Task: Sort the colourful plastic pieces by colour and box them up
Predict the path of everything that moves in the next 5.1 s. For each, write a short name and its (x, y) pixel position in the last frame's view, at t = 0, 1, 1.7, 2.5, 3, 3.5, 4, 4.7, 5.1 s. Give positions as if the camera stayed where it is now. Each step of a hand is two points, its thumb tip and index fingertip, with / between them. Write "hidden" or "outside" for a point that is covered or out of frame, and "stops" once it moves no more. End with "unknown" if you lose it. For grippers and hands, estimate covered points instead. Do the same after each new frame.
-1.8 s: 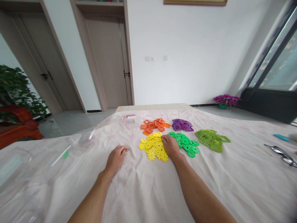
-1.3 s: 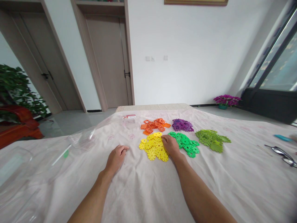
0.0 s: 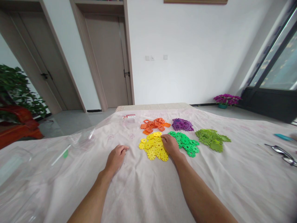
clear plastic clamshell box: (84, 138) (84, 138) (84, 138) (84, 138) (84, 138) (82, 142) (84, 142) (117, 143) (109, 143)
left hand: (124, 150)/(128, 149) (125, 151)/(130, 150) (125, 151)/(130, 150) (125, 151)/(130, 150) (105, 146)/(104, 139) (93, 149)/(93, 144) (91, 148)/(94, 145) (131, 150)/(135, 145) (120, 150)/(126, 144)
right hand: (164, 138)/(161, 138) (164, 136)/(163, 139) (165, 135)/(163, 136) (148, 140)/(145, 141) (132, 161)/(133, 164) unknown

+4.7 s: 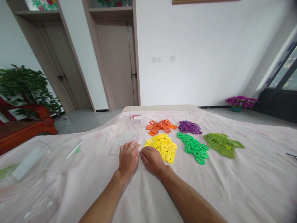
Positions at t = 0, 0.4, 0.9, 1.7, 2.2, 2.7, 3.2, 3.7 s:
clear plastic clamshell box: (124, 142) (116, 141) (131, 149) (141, 155) (135, 147) (137, 152) (136, 149) (140, 149)
left hand: (137, 150)/(141, 146) (126, 149)/(132, 144) (141, 157)/(147, 154) (128, 151)/(128, 142) (114, 148)/(110, 140) (123, 149)/(118, 140) (123, 149)/(120, 141) (127, 147)/(125, 140)
right hand: (141, 154)/(141, 157) (141, 155)/(142, 160) (151, 146)/(150, 141) (155, 143)/(155, 136) (166, 136)/(170, 131) (150, 151)/(144, 143) (160, 145)/(162, 137) (161, 144)/(163, 140)

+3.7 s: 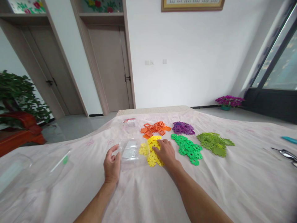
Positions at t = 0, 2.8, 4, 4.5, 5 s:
clear plastic clamshell box: (133, 155) (137, 164) (133, 160) (133, 159) (132, 158)
yellow plastic snowflake pieces: (152, 151) (153, 157) (154, 156) (151, 152) (146, 155)
left hand: (120, 153)/(118, 146) (126, 161)/(127, 153) (119, 157)/(119, 152) (121, 156)/(121, 151) unknown
right hand: (155, 147)/(157, 142) (151, 141)/(152, 142) (166, 167)/(165, 157) (162, 149)/(164, 149) (154, 141)/(155, 139)

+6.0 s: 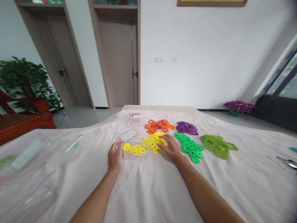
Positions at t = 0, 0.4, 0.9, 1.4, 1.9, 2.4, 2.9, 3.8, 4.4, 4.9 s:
yellow plastic snowflake pieces: (150, 144) (150, 145) (148, 146) (145, 146) stops
right hand: (158, 144)/(158, 138) (159, 147)/(159, 143) (159, 139)/(157, 136) (155, 144)/(155, 138) (154, 147)/(155, 140) (156, 146)/(155, 143) (151, 137)/(153, 136) (161, 141)/(162, 139) (159, 142)/(159, 138) (163, 135)/(163, 134)

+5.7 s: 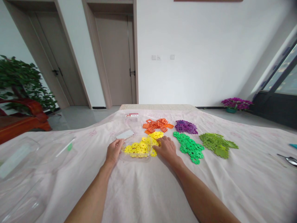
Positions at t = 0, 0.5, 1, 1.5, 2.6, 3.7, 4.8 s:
right hand: (155, 146)/(157, 143) (159, 139)/(161, 138) (157, 135)/(156, 135) (161, 143)/(164, 141) (153, 138)/(152, 134) (156, 154)/(154, 148) (151, 139)/(151, 136)

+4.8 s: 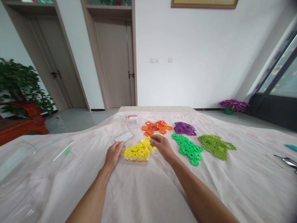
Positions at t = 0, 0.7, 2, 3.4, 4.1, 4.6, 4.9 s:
clear plastic clamshell box: (135, 152) (134, 152) hidden (130, 149) stops
yellow plastic snowflake pieces: (139, 151) (136, 152) (132, 149) stops
right hand: (150, 141)/(150, 138) (152, 150)/(149, 144) (147, 147)/(149, 143) (157, 149)/(157, 145) (148, 156)/(148, 152) (147, 157)/(146, 150) (146, 159)/(146, 152)

